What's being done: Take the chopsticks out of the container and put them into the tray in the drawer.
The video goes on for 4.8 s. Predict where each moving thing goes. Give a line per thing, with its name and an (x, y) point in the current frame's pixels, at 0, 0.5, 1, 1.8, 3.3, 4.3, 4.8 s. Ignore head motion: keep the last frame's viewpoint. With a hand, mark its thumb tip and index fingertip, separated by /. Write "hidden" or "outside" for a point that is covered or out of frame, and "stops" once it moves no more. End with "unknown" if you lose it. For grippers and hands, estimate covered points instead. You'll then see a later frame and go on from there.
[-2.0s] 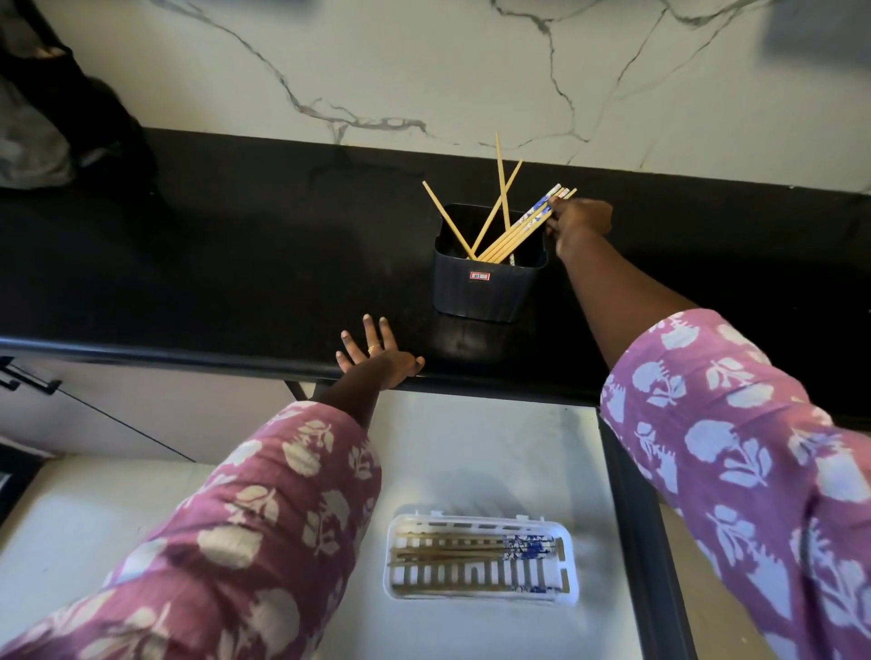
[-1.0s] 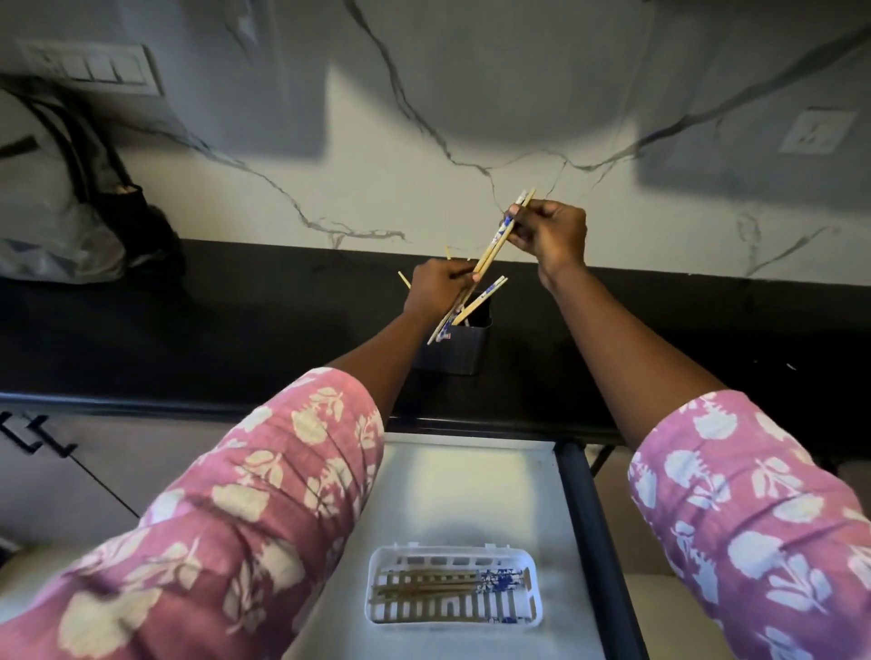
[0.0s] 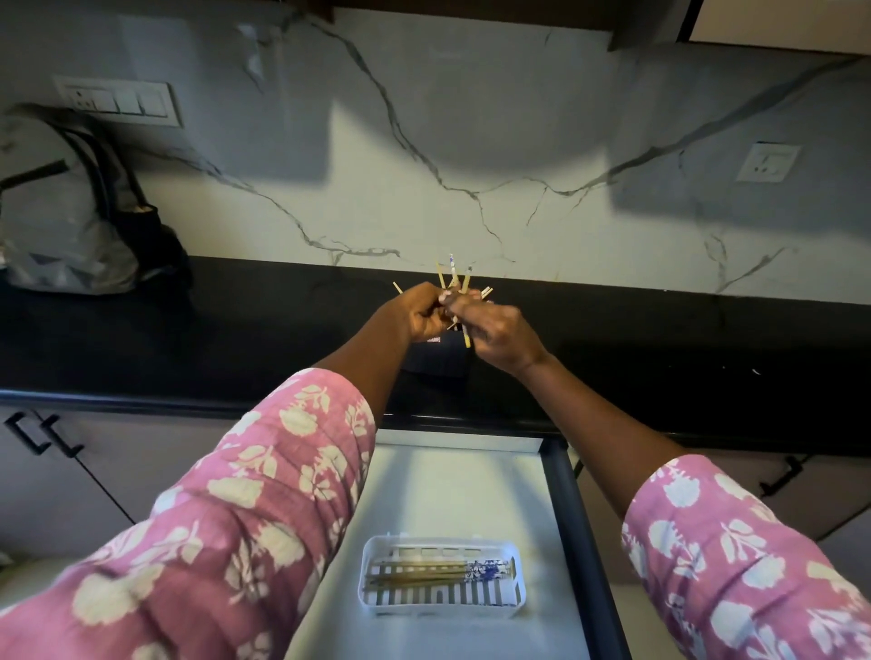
wooden chopsticks with blue-patterned ends: (460, 302) (453, 324) (456, 353) (420, 472) (435, 565) stops
left hand: (450, 299)/(466, 296) (444, 321)/(459, 322) (455, 344)/(461, 353) (373, 405)/(356, 386) (407, 408)/(356, 379) stops
right hand: (466, 314)/(446, 298) (459, 361)/(441, 351) (458, 360)/(446, 353) (428, 487)/(423, 483) (437, 641)/(426, 614) (437, 626)/(433, 598) (446, 596)/(442, 583)

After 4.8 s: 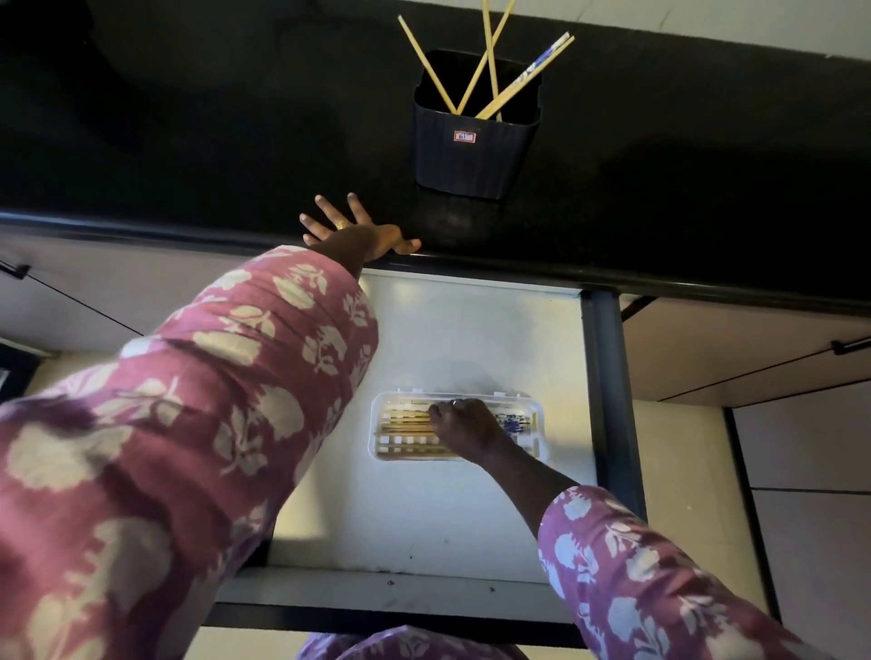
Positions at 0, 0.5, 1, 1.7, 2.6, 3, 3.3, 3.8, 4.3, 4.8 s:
wooden chopsticks with blue-patterned ends: (505, 97) (505, 97) (502, 99) (551, 5) outside (553, 26) (533, 58) (535, 65) (571, 110) (542, 211)
left hand: (422, 239)/(350, 201) (424, 244)/(353, 202) (419, 244)/(351, 197) (407, 226)/(337, 195) outside (508, 17)/(528, 14) (496, 45)/(506, 45) (512, 64)/(522, 49) (545, 115)/(560, 128) (414, 202)/(412, 218)
right hand: (462, 450)/(458, 441) (516, 172)/(511, 174) (540, 44)/(547, 62) outside outside (680, 49)/(729, 47) (610, 115)/(646, 117) (566, 151)/(615, 81) (583, 111)/(575, 100) (547, 204)/(534, 204)

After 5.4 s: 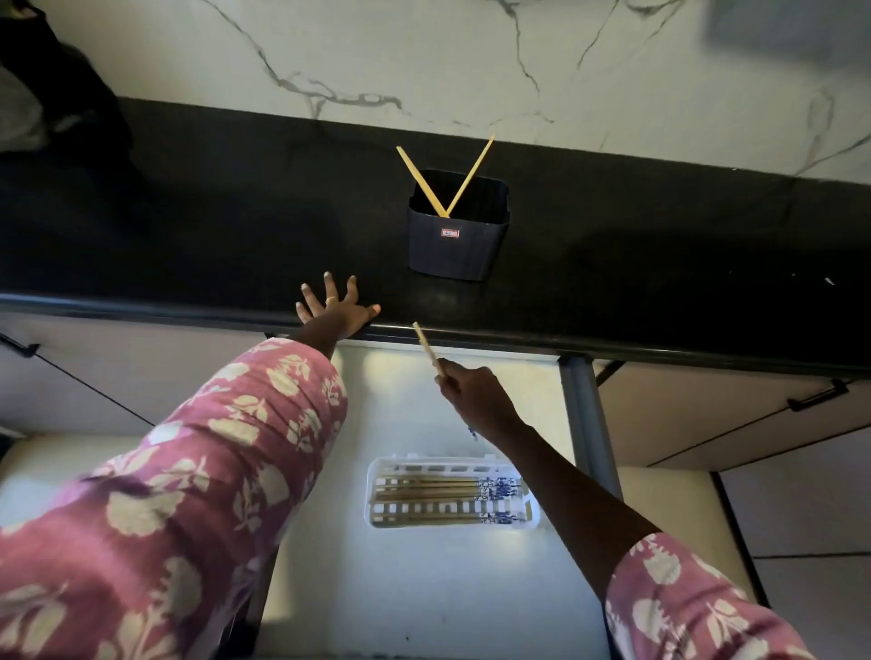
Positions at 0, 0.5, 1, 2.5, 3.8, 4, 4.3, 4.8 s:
wooden chopsticks with blue-patterned ends: (445, 380) (443, 464) (447, 480) hidden hidden hidden hidden hidden
wooden chopsticks with blue-patterned ends: (430, 195) (430, 195) (430, 195) (430, 195) (422, 158) (442, 149) (485, 91) (471, 218)
right hand: (442, 373)/(437, 361) (439, 540)/(436, 504) (429, 482)/(422, 484) (442, 374)/(440, 382) (456, 189)/(459, 183) (468, 165)/(471, 162) (496, 107)/(493, 116) (472, 236)/(471, 229)

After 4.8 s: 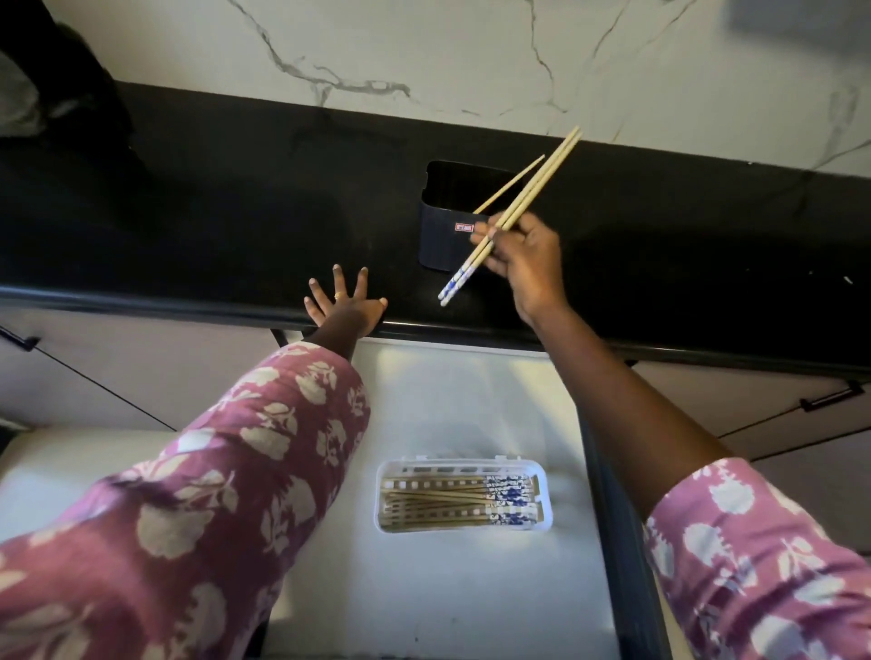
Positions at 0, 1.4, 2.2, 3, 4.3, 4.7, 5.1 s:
wooden chopsticks with blue-patterned ends: (510, 216) (458, 474) hidden hidden hidden hidden hidden
single wooden chopstick: (498, 195) (498, 195) (499, 193) (522, 142) (456, 476) (459, 483) hidden
left hand: (385, 300)/(363, 271) (385, 301)/(363, 271) (385, 299)/(363, 270) (384, 300)/(363, 270) (384, 301)/(363, 271) (383, 300)/(363, 271) (367, 314)/(348, 287)
right hand: (490, 232)/(490, 224) (466, 529)/(460, 508) (512, 188)/(500, 186) (538, 146)/(518, 133) (445, 487)/(436, 484) (442, 491)/(434, 488) (495, 493)/(480, 484)

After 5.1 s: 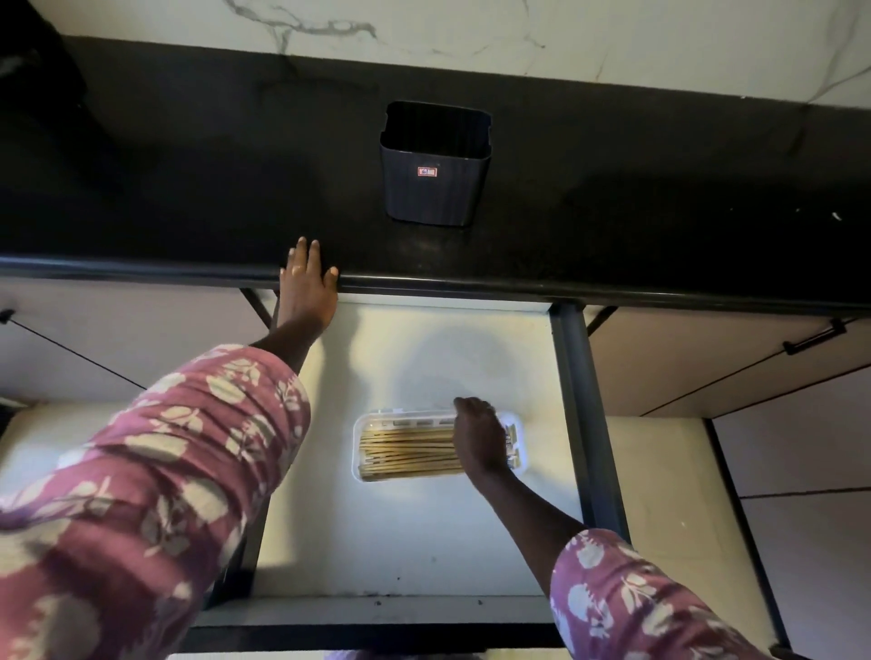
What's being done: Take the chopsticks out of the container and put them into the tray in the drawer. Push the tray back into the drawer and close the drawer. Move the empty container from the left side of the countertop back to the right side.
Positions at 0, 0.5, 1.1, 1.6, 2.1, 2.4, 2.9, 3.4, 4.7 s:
white slotted plastic tray: (438, 446) (438, 452) (435, 448) (430, 454) (435, 523) (435, 523) (435, 523) (435, 523) hidden
kitchen drawer with white interior and black handle: (430, 449) (430, 449) (430, 449) (430, 449) (430, 449) (431, 462) (433, 410) (434, 341) (435, 309)
left hand: (331, 267)/(312, 240) (333, 444)/(334, 444) (348, 468)/(358, 474) (332, 473)/(339, 469) (299, 575)/(266, 536) (310, 635)/(239, 638) (320, 524)/(256, 536) (349, 386)/(286, 398) (384, 133)/(386, 148)
right hand: (469, 439)/(455, 432) (519, 434)/(525, 438) (517, 458)/(519, 460) (522, 469)/(527, 469) (559, 569)/(575, 538) (560, 636)/(611, 636) (538, 519)/(597, 536) (522, 391)/(583, 405) (485, 141)/(493, 140)

